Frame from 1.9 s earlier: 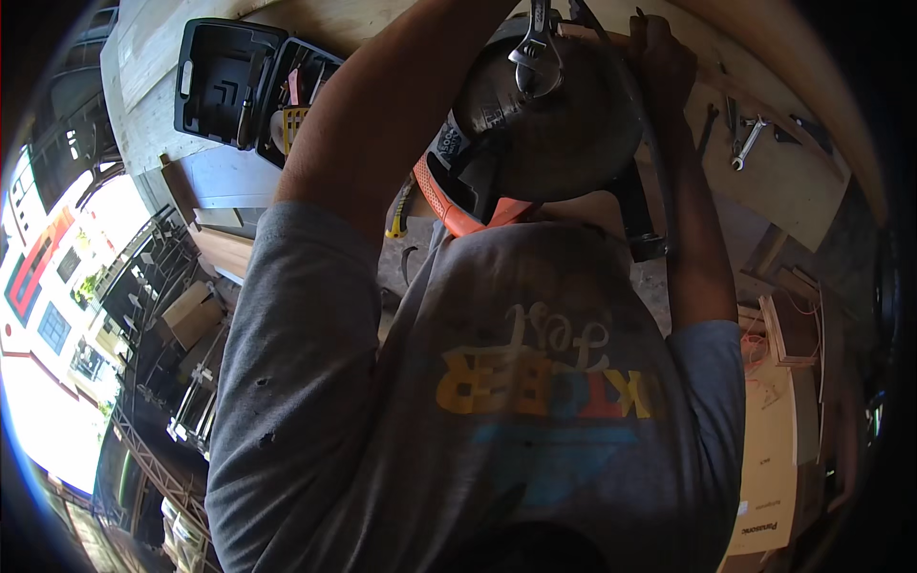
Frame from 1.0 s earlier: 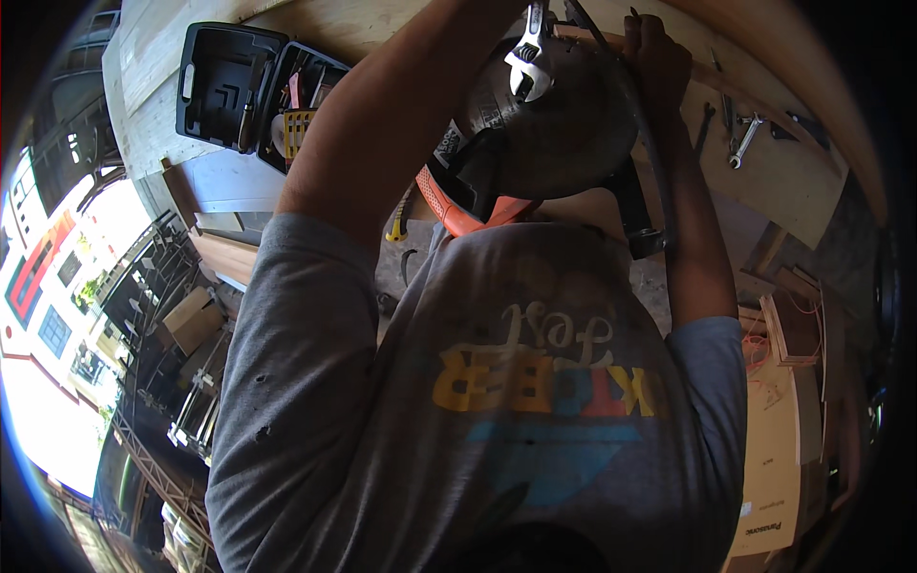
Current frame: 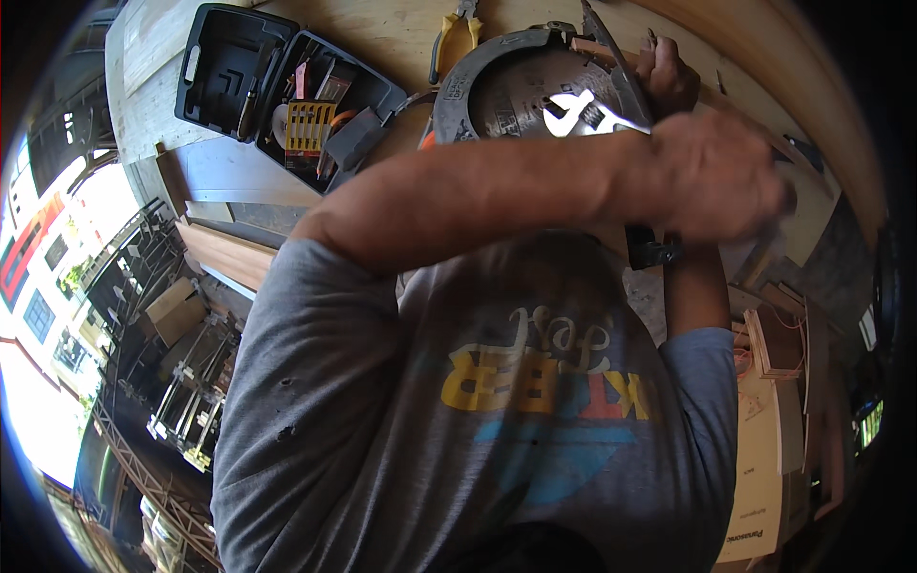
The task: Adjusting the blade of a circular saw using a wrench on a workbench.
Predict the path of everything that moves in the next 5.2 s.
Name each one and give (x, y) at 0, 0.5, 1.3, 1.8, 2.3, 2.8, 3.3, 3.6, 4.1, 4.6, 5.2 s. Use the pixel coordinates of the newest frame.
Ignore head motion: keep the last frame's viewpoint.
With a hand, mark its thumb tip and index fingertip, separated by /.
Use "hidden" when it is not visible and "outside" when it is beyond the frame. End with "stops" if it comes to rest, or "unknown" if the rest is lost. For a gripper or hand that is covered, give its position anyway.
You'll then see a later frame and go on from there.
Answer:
silver adjustable wrench: (619, 125) (476, 36) (426, 68) (454, 114) (459, 113) (465, 108) (469, 81) (468, 67) (531, 41) (538, 41) (531, 78)
long thin wooden strip: (712, 97) (726, 108) (723, 102) (725, 103) (719, 96) (717, 100) (719, 93) (716, 96) (713, 98) (718, 100) (781, 147)
left hand: (765, 74)/(722, 63) outside (410, 104)/(392, 106) (424, 140)/(404, 141) (426, 130)/(410, 130) (425, 121)/(415, 114) (424, 74)/(413, 70) (403, 4)/(409, 19) outside outside (751, 106)/(733, 81)
right hand: (638, 42)/(649, 50) (636, 35)/(643, 45) (638, 34)/(649, 48) (639, 39)/(647, 47) (638, 38)/(646, 45) (641, 40)/(649, 49) (643, 35)/(650, 44) (641, 39)/(648, 49) (637, 38)/(645, 47) (639, 39)/(651, 45) (659, 45)/(666, 46)

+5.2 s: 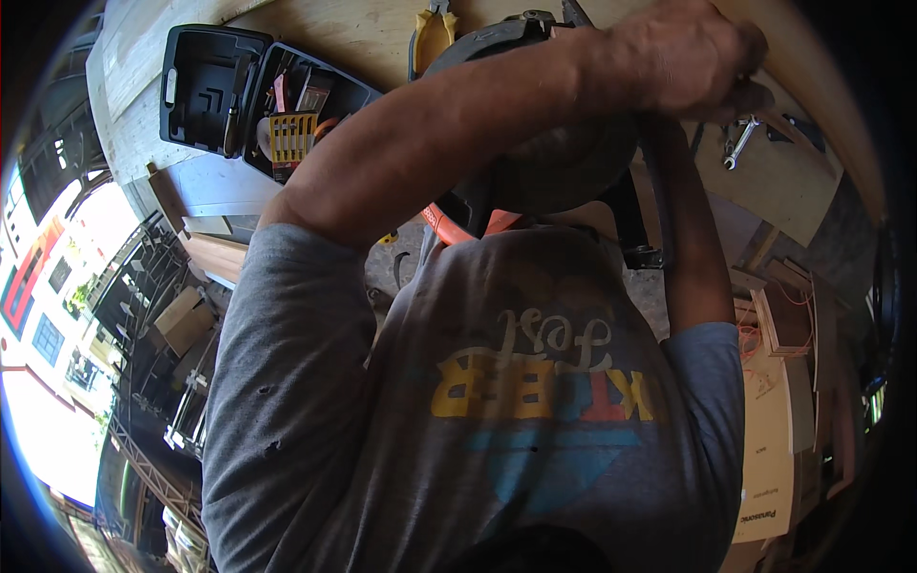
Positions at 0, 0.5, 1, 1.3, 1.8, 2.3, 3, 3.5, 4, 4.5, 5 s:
orange circular saw: (542, 160) (542, 160) (542, 160) (542, 160) (542, 160) (542, 160) (542, 160) (523, 158) (446, 185) (395, 163) (389, 164)
silver adjustable wrench: (498, 79) (479, 156) (440, 36) (570, 32) (538, 109) (321, 4) (372, 24) (361, 40) stops
long thin wooden strip: (781, 126) (722, 87) (712, 75) (721, 71) (721, 82) (730, 96) (780, 143) (750, 133) stops
small thin dark rod: (633, 13) (630, 12) hidden hidden hidden (629, 2) hidden hidden (602, 35) outside outside
left hand: (751, 91)/(730, 62) (538, 377)/(513, 323) outside outside (632, 348)/(613, 333) (188, 21)/(214, 34) (362, 107)/(341, 91) (497, 218)/(479, 176) (438, 182)/(427, 164) (444, 157)/(430, 154) (447, 155)/(443, 157)
right hand: (643, 20)/(651, 20) (622, 17)/(632, 26) (622, 14)/(630, 22) (630, 12)/(638, 16) (626, 12)/(631, 19) (631, 9)/(637, 21) (714, 51)/(706, 47) (636, 138)/(607, 125) (563, 34)/(549, 30) outside outside

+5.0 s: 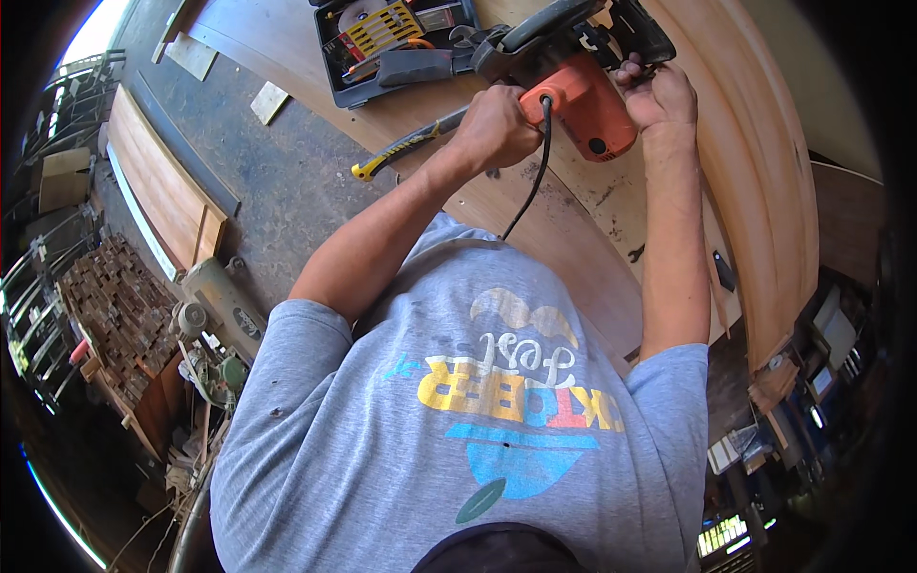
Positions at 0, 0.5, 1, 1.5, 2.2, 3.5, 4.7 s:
orange circular saw: (570, 80) (569, 74) (544, 66) (538, 66) (537, 69) (576, 135) (533, 153)
small thin dark rod: (656, 67) (684, 108) (639, 110) (632, 108) (622, 157) hidden hidden
left hand: (530, 125)/(520, 126) (534, 123)/(521, 123) (534, 126)/(521, 116) (523, 130)/(512, 116) (524, 129)/(512, 113) (545, 211)/(538, 197) (497, 218)/(497, 198)
right hand: (645, 50)/(630, 40) (672, 97)/(660, 89) (635, 108)/(618, 102) (634, 112)/(616, 107) (623, 162)/(625, 163) (657, 176)/(637, 169) (573, 133)/(586, 145)

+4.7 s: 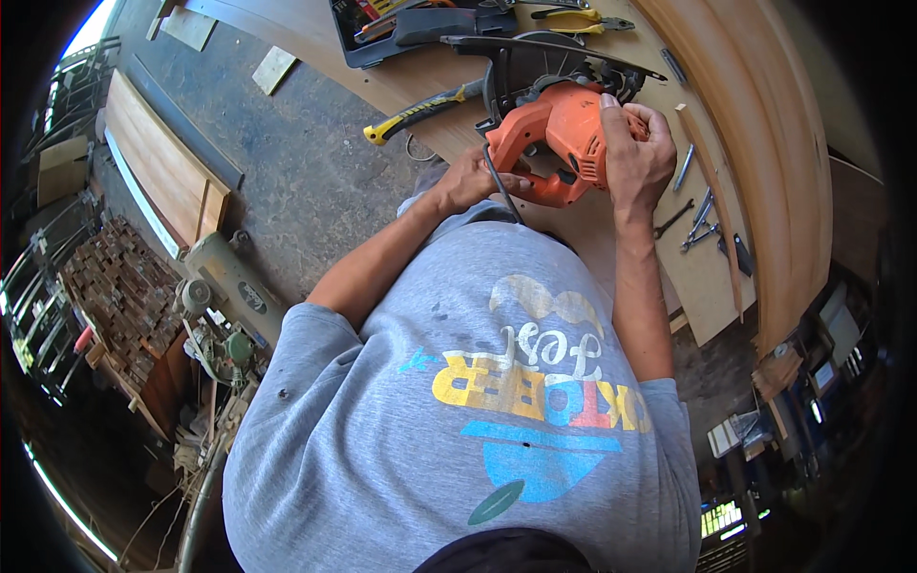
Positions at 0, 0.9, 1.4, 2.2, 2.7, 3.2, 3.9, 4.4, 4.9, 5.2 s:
orange circular saw: (559, 120) (557, 121) (559, 116) (579, 133) (588, 127) (580, 126) (619, 154) (614, 151) (632, 155) (627, 152)
left hand: (524, 186)/(522, 166) (438, 65)/(442, 59) (462, 26)/(467, 17) (513, 79)/(506, 54) (557, 42)/(545, 25) (507, 104)/(512, 91) (558, 116)/(568, 95) (563, 108)/(568, 85) (569, 114)/(583, 89) (565, 110)/(581, 83)
right hand: (610, 101)/(621, 115) (606, 123)/(621, 117) (612, 127)/(629, 121) (651, 161)/(648, 159) (667, 157)/(659, 158) (664, 131)/(654, 145) (673, 217)/(661, 201) (644, 185)/(648, 176) (624, 118)/(631, 126) (617, 112)/(628, 125)

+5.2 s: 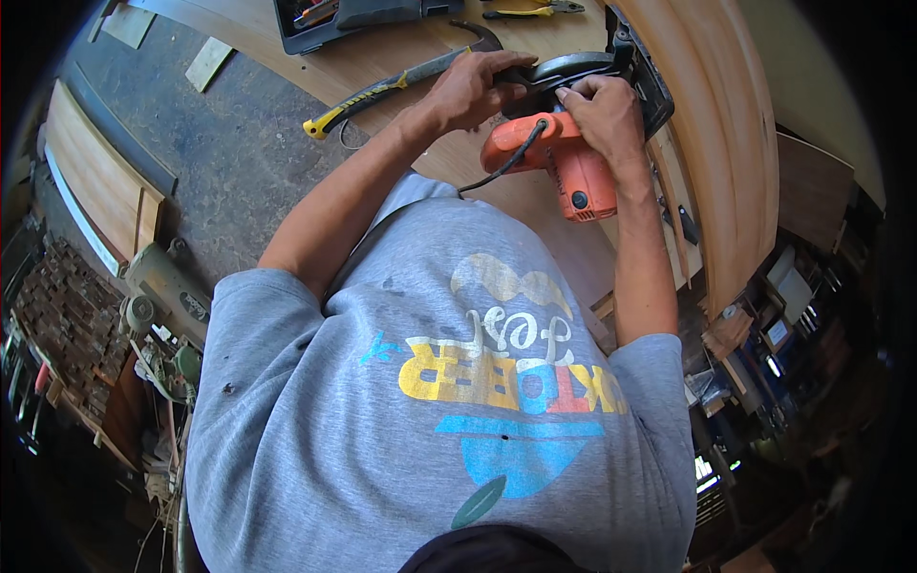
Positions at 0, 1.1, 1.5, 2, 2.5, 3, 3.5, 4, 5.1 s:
orange circular saw: (573, 132) (537, 124) (545, 123) (551, 125) (557, 134) (561, 119) (561, 119) (561, 119) (553, 118)
black open-ended spanner: (625, 187) (625, 187) (625, 187) (625, 187) (625, 187) (609, 199) (614, 194) (707, 198) (505, 46)
left hand: (510, 92)/(528, 64) (489, 70)/(497, 41) (400, 78)/(397, 59) (455, 38)/(455, 22) (491, 7)/outside outside (463, 49)/(464, 44) (586, 71)/(585, 47) (494, 40)/(493, 38)
right hand: (564, 93)/(575, 105) (586, 111)/(612, 66) (595, 116)/(619, 73) (581, 105)/(619, 71) (576, 119)/(620, 85) (608, 197)/(618, 193) (609, 197)/(613, 202) (699, 194)/(707, 180) (600, 102)/(606, 39)

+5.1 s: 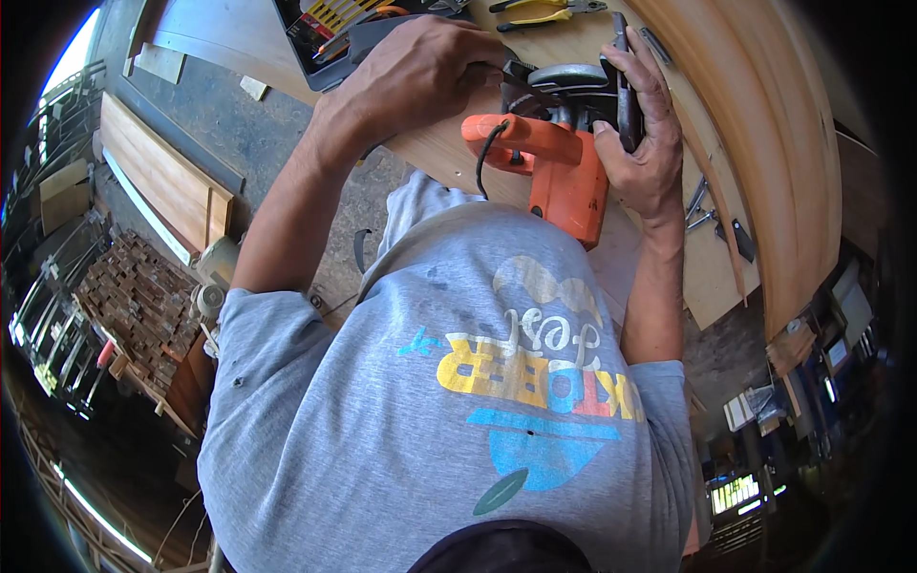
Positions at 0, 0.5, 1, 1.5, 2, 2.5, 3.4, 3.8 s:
black open-ended spanner: (504, 72) (542, 69) (559, 77) (556, 74) (551, 75) (578, 86) (514, 91) (527, 86)
left hand: (486, 70)/(486, 68) (532, 41)/(533, 45) (563, 55)/(555, 49) (554, 46)/(548, 47) (533, 53)/(528, 51) (550, 46)/(561, 44) (487, 94)/(467, 92) (500, 88)/(481, 82)
right hand: (610, 125)/(602, 54) (607, 124)/(599, 53) (607, 127)/(602, 55) (610, 127)/(604, 72) (630, 126)/(629, 83) stops

